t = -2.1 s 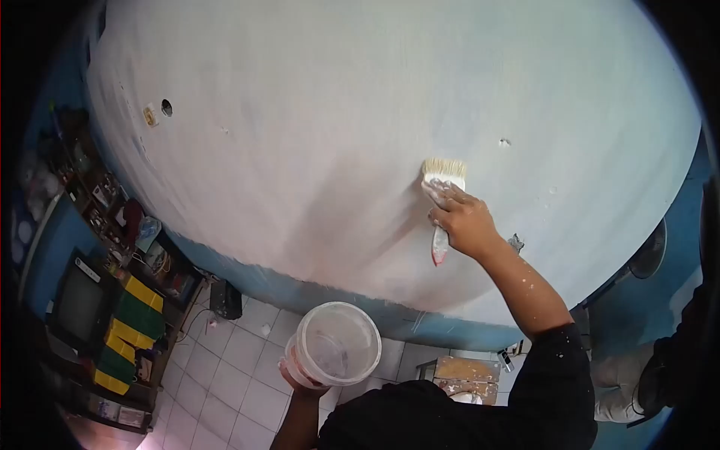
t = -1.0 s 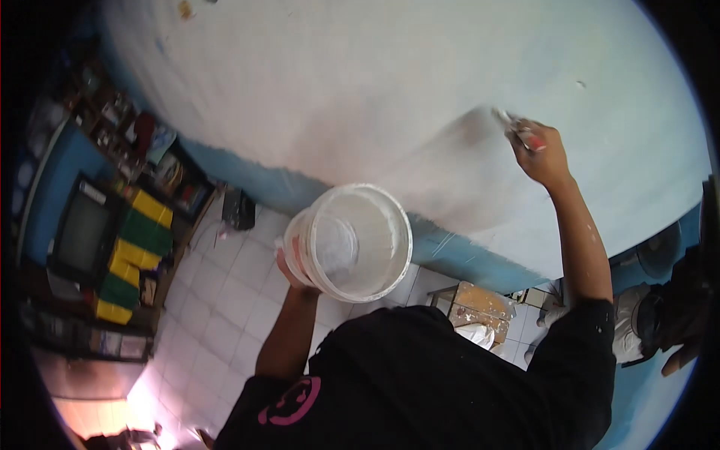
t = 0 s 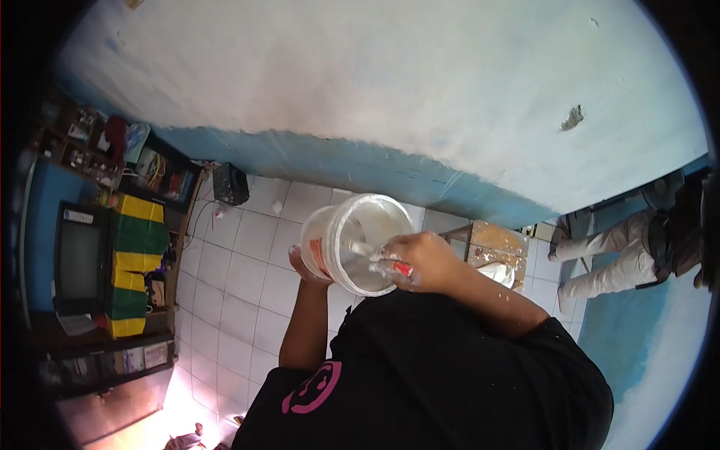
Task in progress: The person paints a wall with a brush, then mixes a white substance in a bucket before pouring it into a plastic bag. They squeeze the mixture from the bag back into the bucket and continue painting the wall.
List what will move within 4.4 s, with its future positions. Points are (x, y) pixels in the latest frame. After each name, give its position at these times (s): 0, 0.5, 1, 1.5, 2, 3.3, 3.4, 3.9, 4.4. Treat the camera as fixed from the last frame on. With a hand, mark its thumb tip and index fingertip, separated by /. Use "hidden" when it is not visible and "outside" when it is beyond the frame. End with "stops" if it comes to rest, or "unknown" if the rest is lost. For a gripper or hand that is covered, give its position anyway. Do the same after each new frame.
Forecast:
paintbrush with red-tipped handle: (376, 259) (480, 258) (524, 267) (551, 239) (533, 231) (523, 230) stops
translucent white plastic bucket: (358, 244) (446, 255) (501, 273) (541, 241) (526, 236) (517, 238) stops
plastic bag of white paint: (497, 276) (497, 276) (497, 276) (490, 282) (479, 282) (488, 289) (487, 292) (517, 299) (512, 295)
left hand: (289, 249)/(326, 217) (386, 248)/(411, 232) (455, 263)/(475, 262) (502, 270)/(502, 274) (520, 274)/(509, 272) (515, 290)/(511, 290) (517, 292)/(515, 291) (532, 258)/(531, 257) (524, 255)/(523, 256)
right hand: (391, 274)/(384, 255) (482, 270)/(486, 254) (522, 273)/(519, 259) (550, 242)/(551, 233) (532, 234)/(532, 224) (523, 299)/(514, 282) (523, 299)/(513, 284) (532, 274)/(527, 280) (526, 263)/(520, 268)

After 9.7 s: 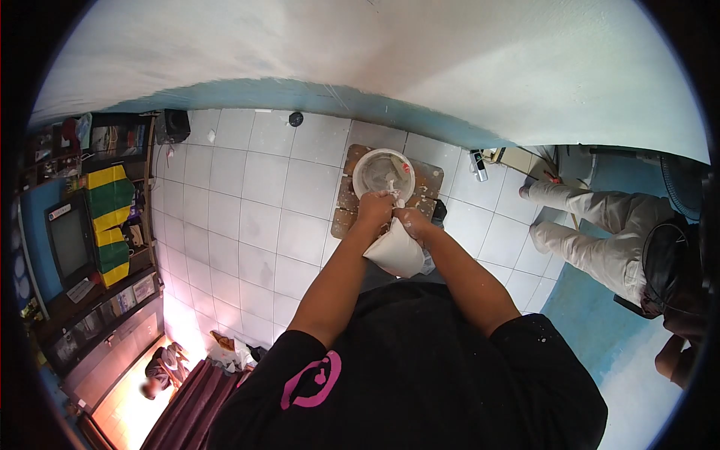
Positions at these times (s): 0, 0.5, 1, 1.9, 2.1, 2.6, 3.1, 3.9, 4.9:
plastic bag of white paint: (395, 250) (394, 252) (385, 254) (380, 227) (367, 220) (363, 225) (370, 226) (369, 228) (380, 237)
left hand: (396, 194)/(397, 197) (394, 189)/(401, 195) (393, 191)/(399, 196) (375, 222)/(380, 221) (367, 224)/(371, 221) (360, 217)/(364, 216) (368, 225)/(371, 221) (373, 249)/(362, 216) (367, 238)/(390, 235)
right hand: (391, 211)/(384, 220) (391, 211)/(385, 225) (386, 219)/(383, 224) (366, 234)/(367, 231) (361, 233)/(363, 224) (372, 229)/(379, 221) (376, 232)/(380, 228) (375, 241)/(378, 228) (404, 180)/(396, 180)

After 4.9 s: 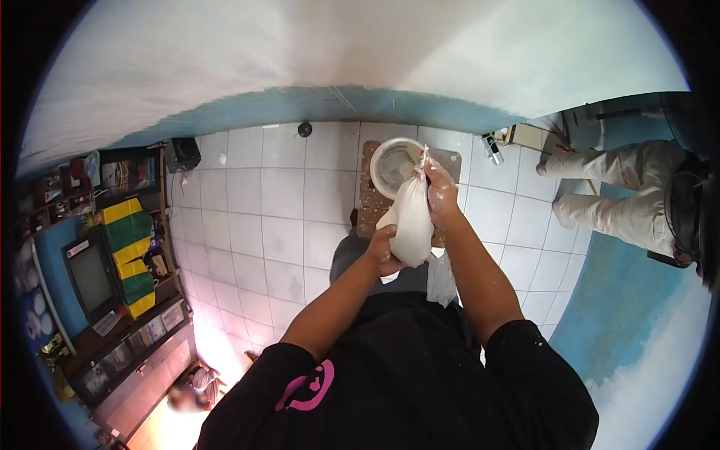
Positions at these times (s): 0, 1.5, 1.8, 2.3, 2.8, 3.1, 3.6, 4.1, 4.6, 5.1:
plastic bag of white paint: (409, 223) (401, 249) (399, 248) (400, 245) (398, 240) (396, 240) (389, 236) stops
left hand: (396, 226)/(419, 220) (406, 257)/(411, 265) (401, 252)/(403, 266) (403, 252)/(404, 261) (389, 234)/(409, 236) (407, 267)/(410, 257) (391, 243)/(403, 245) (399, 249)/(403, 244) (387, 245)/(398, 243) (400, 250)/(403, 254)
right hand: (425, 161)/(417, 163) (391, 201)/(390, 205) (400, 197)/(394, 204) (406, 193)/(401, 201) (399, 202)/(395, 208) (398, 192)/(393, 199) (394, 198)/(391, 198) (395, 191)/(387, 192) (393, 196)/(389, 196) (401, 194)/(397, 193)

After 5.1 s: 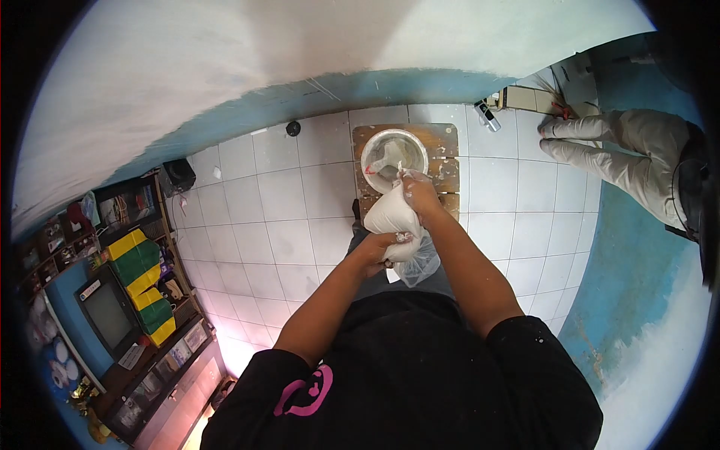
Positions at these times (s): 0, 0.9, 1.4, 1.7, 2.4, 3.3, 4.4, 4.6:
left hand: (407, 235)/(411, 239) (412, 230)/(417, 226) (404, 211)/(415, 215) (408, 212)/(417, 217) (409, 221)/(413, 225) (413, 239)/(415, 232) (404, 229)/(406, 219) (405, 227)/(414, 218)
right hand: (399, 175)/(395, 176) (395, 171)/(392, 174) (403, 170)/(397, 173) (406, 169)/(402, 170) (400, 166)/(395, 170) (398, 170)/(392, 179) (404, 158)/(397, 168) (399, 169)/(398, 175)

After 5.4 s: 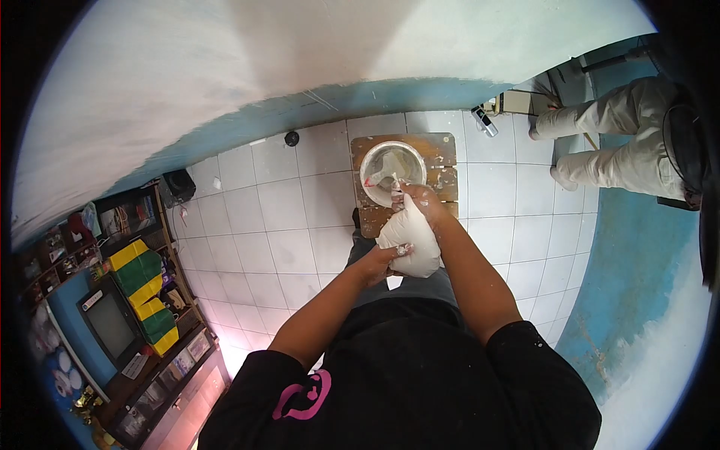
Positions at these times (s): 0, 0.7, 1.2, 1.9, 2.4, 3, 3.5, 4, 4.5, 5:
plastic bag of white paint: (409, 240) (407, 242) (411, 245) (406, 240) (399, 245) (408, 239) (446, 211) (434, 169) stops
left hand: (410, 246)/(415, 238) (377, 218)/(414, 230) (402, 238)/(414, 242) (411, 254)/(415, 247) (403, 255)/(408, 243) (407, 248)/(403, 227) (390, 194)/(393, 197) (385, 205)/(390, 204) (380, 206)/(381, 207) (377, 207)/(379, 205)
right hand: (398, 180)/(391, 187) (399, 190)/(392, 193) (399, 186)/(392, 193) (404, 186)/(396, 189) (395, 194)/(385, 190) (406, 214)/(400, 213) (465, 186)/(460, 190) (442, 146)/(441, 146) (451, 154)/(452, 154) (453, 173)/(458, 165)

